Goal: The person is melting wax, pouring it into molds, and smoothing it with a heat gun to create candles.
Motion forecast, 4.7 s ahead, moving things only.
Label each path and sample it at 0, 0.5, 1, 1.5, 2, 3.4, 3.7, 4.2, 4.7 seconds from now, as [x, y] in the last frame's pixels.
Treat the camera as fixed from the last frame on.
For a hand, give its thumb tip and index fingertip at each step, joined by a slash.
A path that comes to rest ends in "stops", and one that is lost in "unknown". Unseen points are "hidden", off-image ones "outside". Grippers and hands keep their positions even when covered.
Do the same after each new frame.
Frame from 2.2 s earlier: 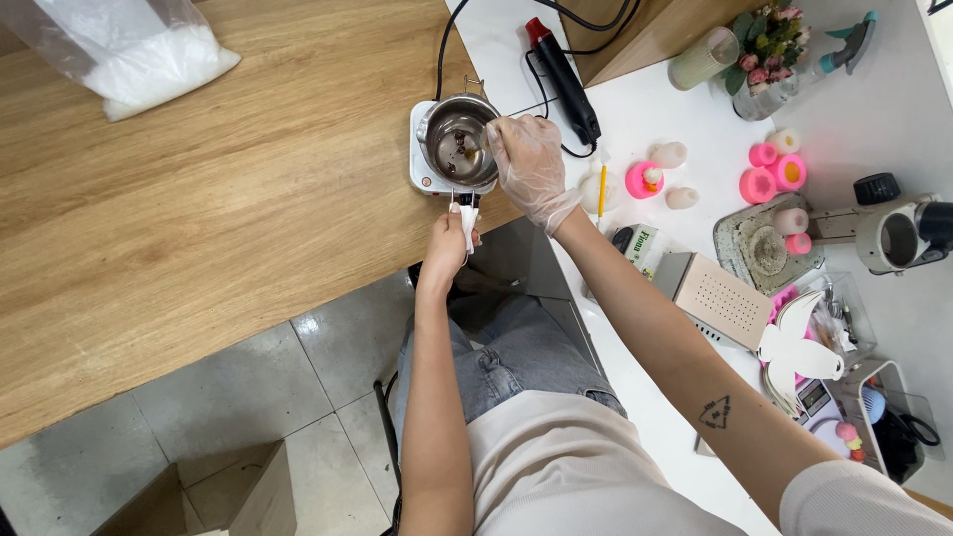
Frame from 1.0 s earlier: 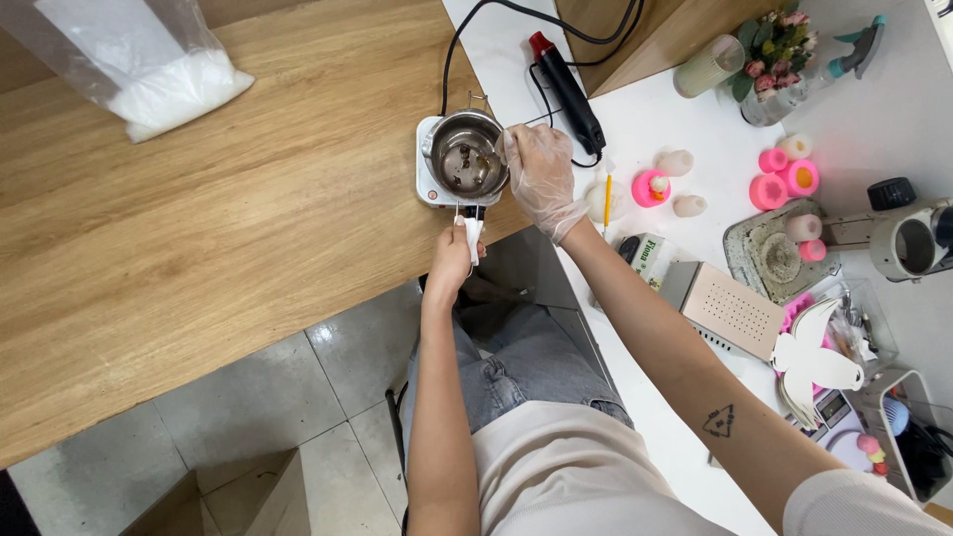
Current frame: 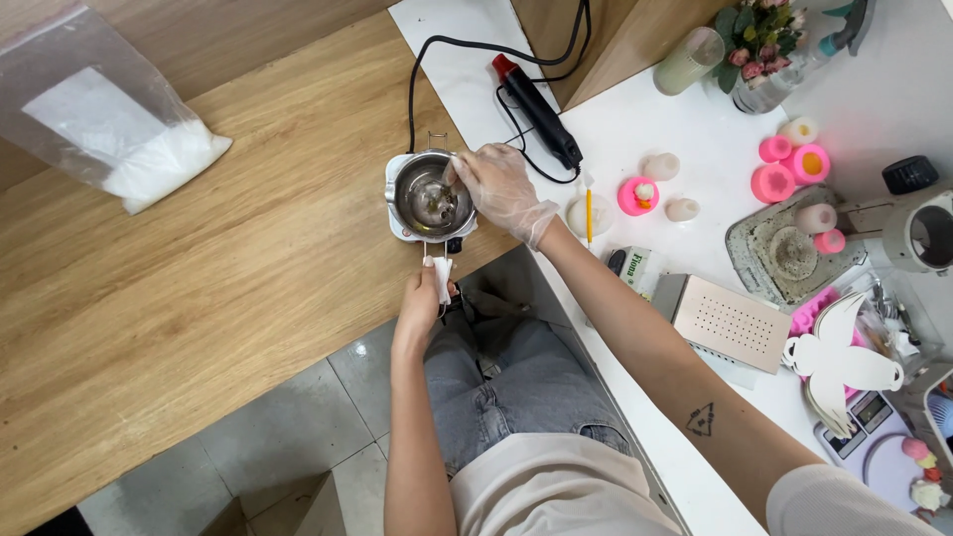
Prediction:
gold spoon: [448, 191] [455, 184] [465, 203] stops
white folded tissue: [441, 277] [443, 275] [426, 280] [389, 302] [468, 347] [519, 336] [510, 339] [502, 359] [514, 361]
yellow craft tool: [588, 214] [588, 214] [588, 214] [588, 214] [608, 225] [770, 250] stops
round translucent white silicone mold: [588, 216] [588, 216] [588, 216] [588, 216] [588, 216] [588, 216] [588, 216] [588, 212] [644, 276]
left hand: [426, 258]/[452, 271] [431, 257]/[453, 272] [406, 268]/[422, 268] [363, 301]/[383, 285] [449, 338]/[466, 321] [508, 316]/[518, 318] [489, 316]/[518, 316] [497, 346]/[509, 331] [505, 352]/[521, 333]
right hand: [458, 162]/[458, 169] [477, 152]/[474, 166] [548, 198]/[540, 190] [607, 274]/[627, 263] [636, 259]/[635, 251] [926, 275]/[919, 270] [827, 241]/[843, 222] [593, 231]/[639, 203] [654, 304]/[720, 261]

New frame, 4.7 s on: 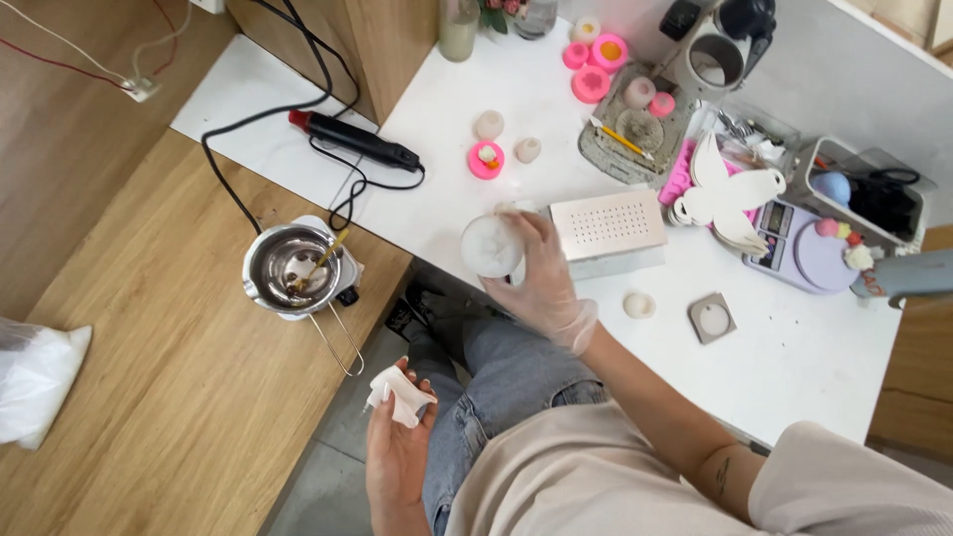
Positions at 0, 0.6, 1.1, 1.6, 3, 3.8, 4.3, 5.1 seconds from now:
white folded tissue: [401, 395] [421, 408] [417, 405] [378, 408] [355, 394] [496, 307] [651, 160] [485, 278]
round translucent white silicone mold: [491, 246] [592, 254] [607, 225] [582, 236] stops
black heat gun with red nozzle: [354, 140] [354, 140] [354, 140] [354, 140] [375, 148] [530, 215] [648, 154] [662, 163]
left hand: [383, 393]/[400, 364] [407, 406]/[423, 373] [403, 404]/[420, 372] [361, 407]/[382, 374] [393, 383]/[382, 372] [541, 277]/[510, 225] [716, 168]/[680, 141] [519, 262]/[515, 245]
right hand: [485, 276]/[507, 212] [578, 295]/[692, 217] [589, 250]/[666, 195] [567, 246]/[620, 208] [342, 170]/[364, 159] [557, 197]/[522, 191] [615, 189]/[656, 128] [780, 114]/[693, 94]

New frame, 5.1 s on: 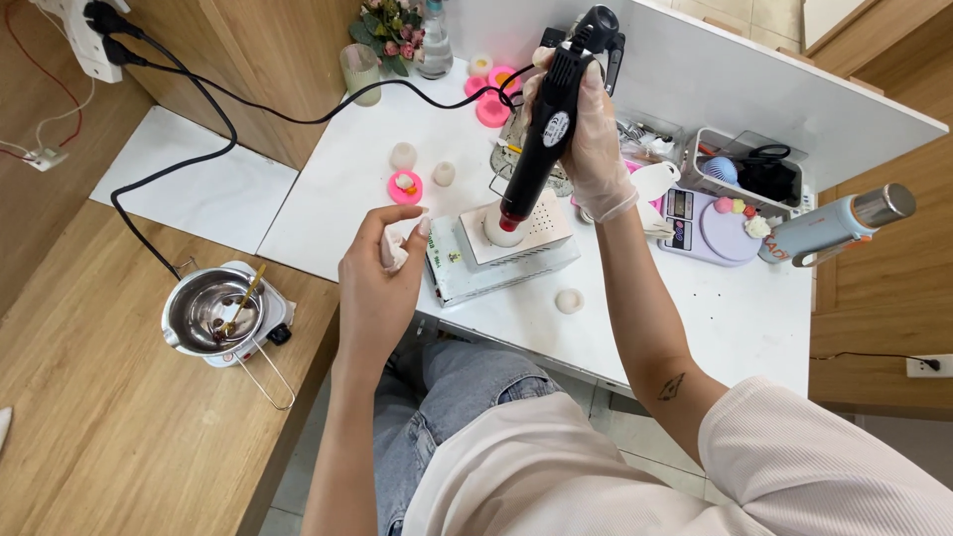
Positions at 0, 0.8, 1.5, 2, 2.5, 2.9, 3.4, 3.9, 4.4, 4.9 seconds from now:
white folded tissue: [395, 247] [425, 291] [443, 321] [444, 318] [445, 316] [445, 314] [454, 301] stops
black heat gun with red nozzle: [545, 134] [539, 146] [537, 148] [538, 150] [551, 162] [556, 157] [554, 164] [555, 167] [552, 151] [543, 146]
left hand: [422, 227]/[419, 215] [411, 260]/[422, 256] [430, 308]/[445, 290] unknown
right hand: [600, 62]/[541, 63] [581, 109]/[538, 99] [580, 126]/[544, 106] [573, 126]/[555, 106] [581, 128]/[545, 119] [585, 122]/[537, 119] [584, 126]/[535, 121] [589, 127]/[544, 123] [598, 118]/[555, 112] [594, 131]/[562, 106]

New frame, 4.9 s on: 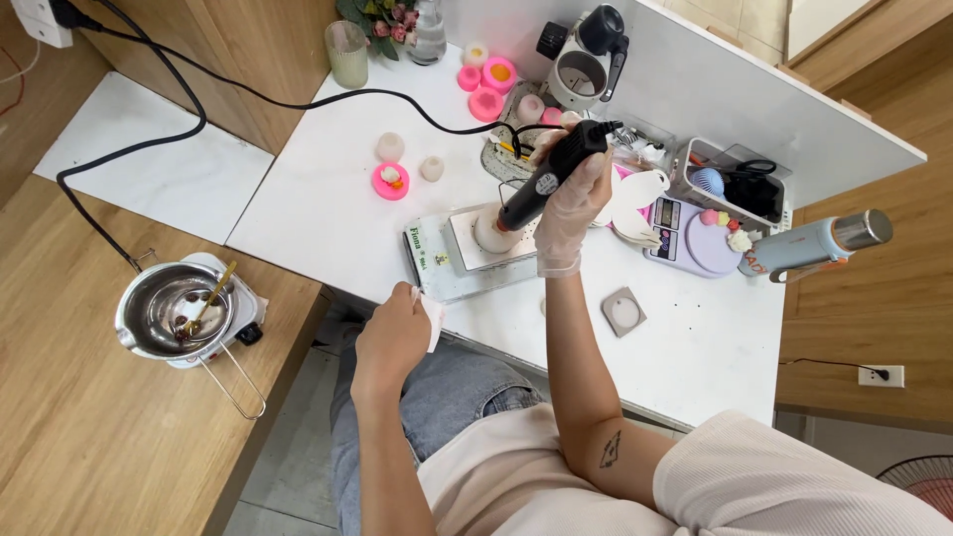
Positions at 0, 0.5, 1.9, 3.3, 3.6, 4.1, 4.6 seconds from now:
white folded tissue: [432, 319] [432, 318] [431, 317] [427, 311] [431, 312] [346, 385] [174, 455]
black heat gun with red nozzle: [549, 177] [545, 175] [533, 168] [528, 179] [538, 175] [516, 179] [248, 221]
left hand: [414, 299]/[411, 303] [411, 296]/[411, 301] [415, 296]/[413, 302] [418, 300]/[411, 306] [419, 301]/[413, 307] [324, 368]/[350, 352] [143, 460]/[147, 446]
right hand: [602, 160]/[566, 126] [596, 154]/[561, 125] [585, 143]/[541, 117] [577, 162]/[539, 128] [589, 157]/[551, 126] [569, 155]/[523, 137] [198, 201]/[203, 171]

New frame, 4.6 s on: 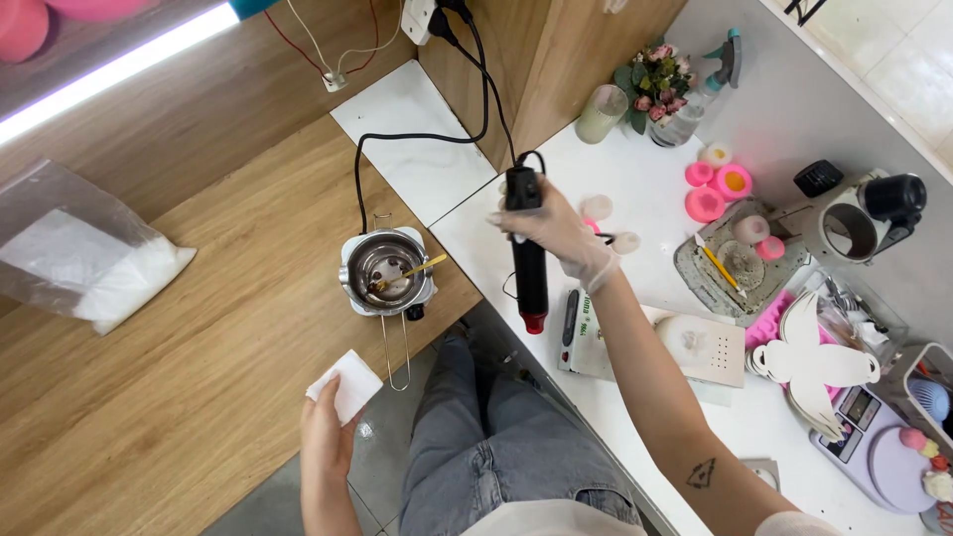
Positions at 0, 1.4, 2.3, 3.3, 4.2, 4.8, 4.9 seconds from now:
steel melting pot with wire handle: [386, 272] [386, 272] [387, 274] [540, 274] [710, 291] [732, 301] [730, 301]
gold spoon: [412, 271] [412, 271] [407, 281] [582, 264] [761, 306] [766, 319] [766, 322]
white folded tissue: [347, 384] [401, 343] [403, 364] [515, 376] [659, 367] [683, 373] [681, 372]
black heat gun with red nozzle: [527, 249] [502, 232] [493, 235] stops
left hand: [331, 378]/[332, 365] [378, 328]/[395, 333] [406, 350]/[422, 353] [520, 368]/[517, 399] [673, 364]/[656, 389] [696, 365]/[669, 389] [693, 366]/[666, 387]
right hand: [498, 215]/[508, 190] [477, 202]/[491, 201] [412, 252]/[407, 253] [637, 264]/[620, 261] [864, 333]/[828, 321] [868, 349]/[830, 337] [869, 351]/[829, 338]

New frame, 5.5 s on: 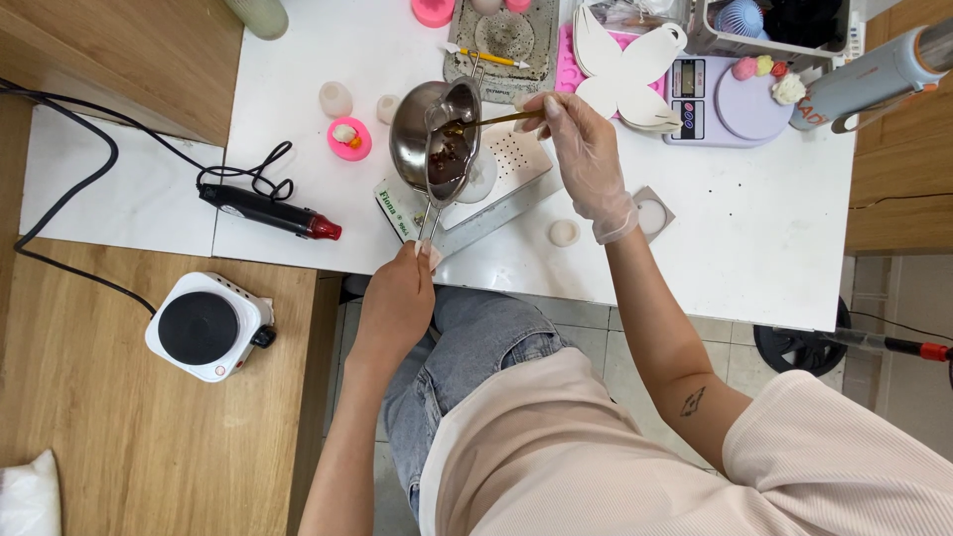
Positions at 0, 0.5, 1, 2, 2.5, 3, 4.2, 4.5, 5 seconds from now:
steel melting pot with wire handle: [436, 138] [439, 137] [440, 137] [451, 134] [450, 133] [451, 132] [449, 129] [451, 128] [459, 129]
gold spoon: [496, 121] [498, 123] [508, 138] [504, 134] [506, 129] [508, 146] [503, 146] [524, 96] [487, 128]
white folded tissue: [429, 255] [428, 251] [428, 249] [430, 248] [427, 246] [426, 245] [404, 231] stops
left hand: [424, 249]/[425, 271] [423, 249]/[421, 271] [423, 250]/[420, 267] [428, 252]/[421, 263] [425, 250]/[420, 261] [423, 252]/[418, 256] [407, 242]/[400, 244] stops
right hand: [551, 102]/[525, 107] [555, 102]/[528, 111] [565, 108]/[544, 123] [558, 111]/[534, 123] [572, 107]/[547, 117] [575, 115]/[553, 129] [554, 145]/[546, 129] [558, 115]/[557, 97] [523, 136]/[521, 116]

